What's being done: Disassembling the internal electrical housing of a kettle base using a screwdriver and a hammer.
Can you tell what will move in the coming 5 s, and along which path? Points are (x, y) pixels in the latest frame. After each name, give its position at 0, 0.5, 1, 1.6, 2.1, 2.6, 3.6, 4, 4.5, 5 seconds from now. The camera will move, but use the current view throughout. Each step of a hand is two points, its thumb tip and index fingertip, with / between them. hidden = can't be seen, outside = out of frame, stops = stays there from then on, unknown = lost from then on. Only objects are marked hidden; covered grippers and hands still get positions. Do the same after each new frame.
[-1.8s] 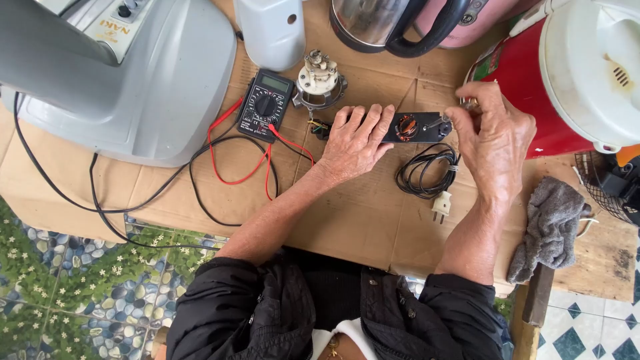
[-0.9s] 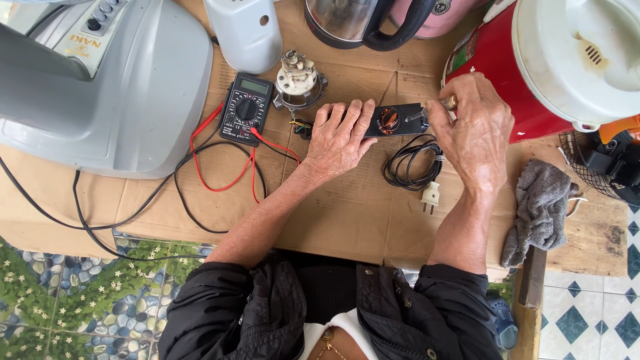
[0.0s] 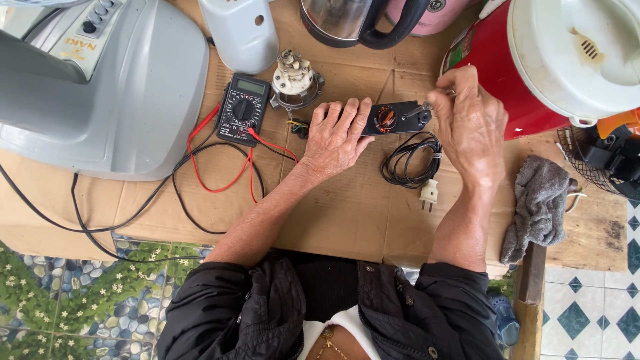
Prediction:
right hand: (431, 92)/(445, 87) (402, 91)/(410, 77) (425, 88)/(427, 72) (449, 94)/(435, 82) (437, 79)/(450, 87) (422, 94)/(443, 89) (419, 73)/(440, 64) (429, 100)/(422, 89) (446, 80)/(447, 75) (427, 82)/(445, 89)

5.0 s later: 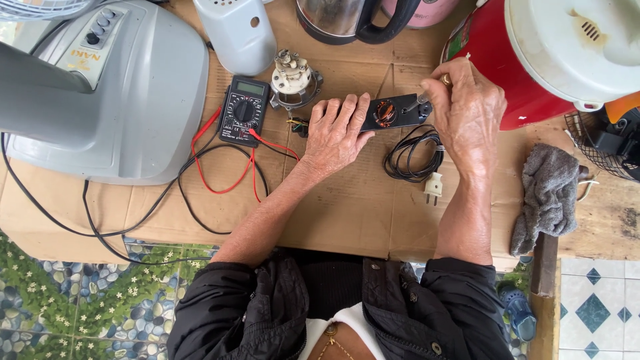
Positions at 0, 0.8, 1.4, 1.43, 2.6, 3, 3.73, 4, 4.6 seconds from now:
metal-shafted screwdriver: (423, 98) (427, 96) (427, 99) (428, 99) (429, 111) (428, 115) (436, 127) (438, 123) (445, 114)
right hand: (422, 74)/(441, 80) (429, 81)/(432, 84) (427, 88)/(430, 88) (428, 90)/(430, 89) (422, 105)/(446, 104) (435, 119)/(436, 113) (444, 137)/(447, 127) (443, 129)/(449, 120) (453, 116)/(456, 109)

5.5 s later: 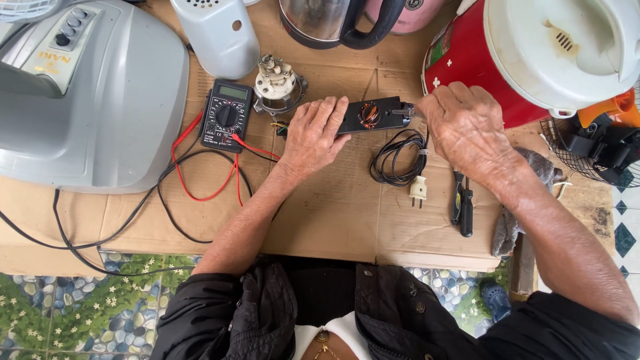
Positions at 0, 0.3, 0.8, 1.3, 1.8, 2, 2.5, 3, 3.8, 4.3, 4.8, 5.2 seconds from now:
right hand: (426, 112)/(436, 117) (420, 101)/(434, 105) (426, 124)/(440, 116) (428, 108)/(437, 105) (430, 109)/(443, 109) (429, 114)/(441, 113) (430, 117)/(444, 121) (422, 124)/(422, 128) (410, 113)/(412, 122) (418, 114)/(423, 114) (410, 110)/(413, 118) (423, 114)/(428, 115)

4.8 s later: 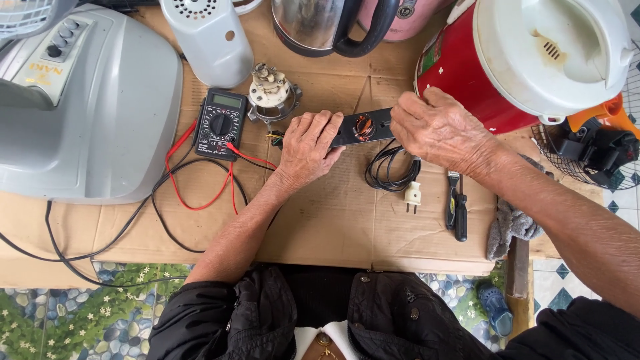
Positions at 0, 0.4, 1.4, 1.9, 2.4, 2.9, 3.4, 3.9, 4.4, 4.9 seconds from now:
metal-shafted screwdriver: (395, 119) (396, 119) (396, 120) (394, 124) (401, 121) (407, 119) (407, 121) (406, 123) (405, 125) (409, 128)
right hand: (403, 117)/(407, 125) (416, 120)/(421, 121) (420, 126)/(422, 128) (411, 141)/(415, 133) (406, 121)/(410, 129) (418, 111)/(418, 110) (407, 125)/(409, 128) (414, 130)/(415, 131) (431, 131)/(428, 127) (428, 130)/(431, 134)

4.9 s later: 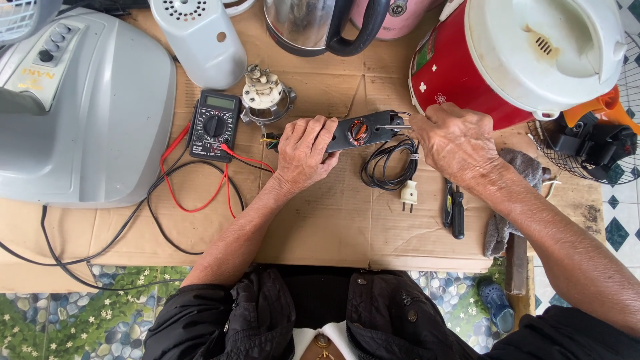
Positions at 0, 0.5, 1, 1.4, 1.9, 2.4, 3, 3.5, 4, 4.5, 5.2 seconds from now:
metal-shafted screwdriver: (402, 127) (395, 130) (390, 130) (386, 129) (384, 130) (390, 126) (388, 132) (388, 127) (389, 122) (403, 133) (386, 131)
right hand: (421, 129)/(424, 133) (414, 133)/(414, 132) (404, 143)/(403, 142) (407, 136)/(412, 140) (401, 134)/(405, 133) (409, 129)/(409, 130) (406, 138)/(408, 139) (394, 140)/(398, 144) (390, 119)/(400, 116) (414, 139)/(416, 130) (402, 140)/(407, 142)

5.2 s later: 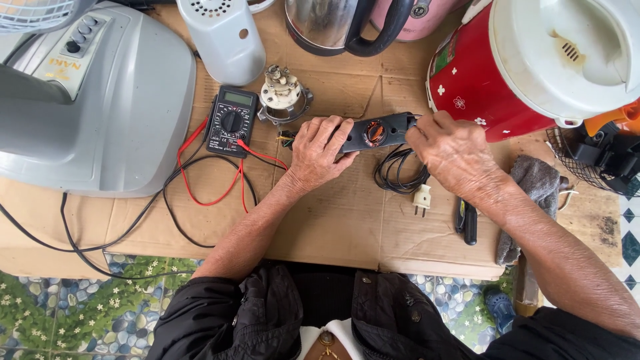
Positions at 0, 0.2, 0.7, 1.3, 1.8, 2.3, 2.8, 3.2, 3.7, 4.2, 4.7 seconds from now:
metal-shafted screwdriver: (402, 132) (403, 132) (404, 132) (407, 132) (384, 139) (367, 142) hidden hidden hidden hidden (365, 139)
right hand: (418, 142)/(423, 144) (421, 141)/(420, 140) (424, 138)/(419, 139) (424, 135)/(426, 138) (391, 143)/(400, 146) (377, 146)/(385, 146) (368, 156)/(368, 156) (369, 147)/(368, 151) (368, 145)/(369, 151) (372, 150)/(369, 151) (381, 142)/(385, 145)

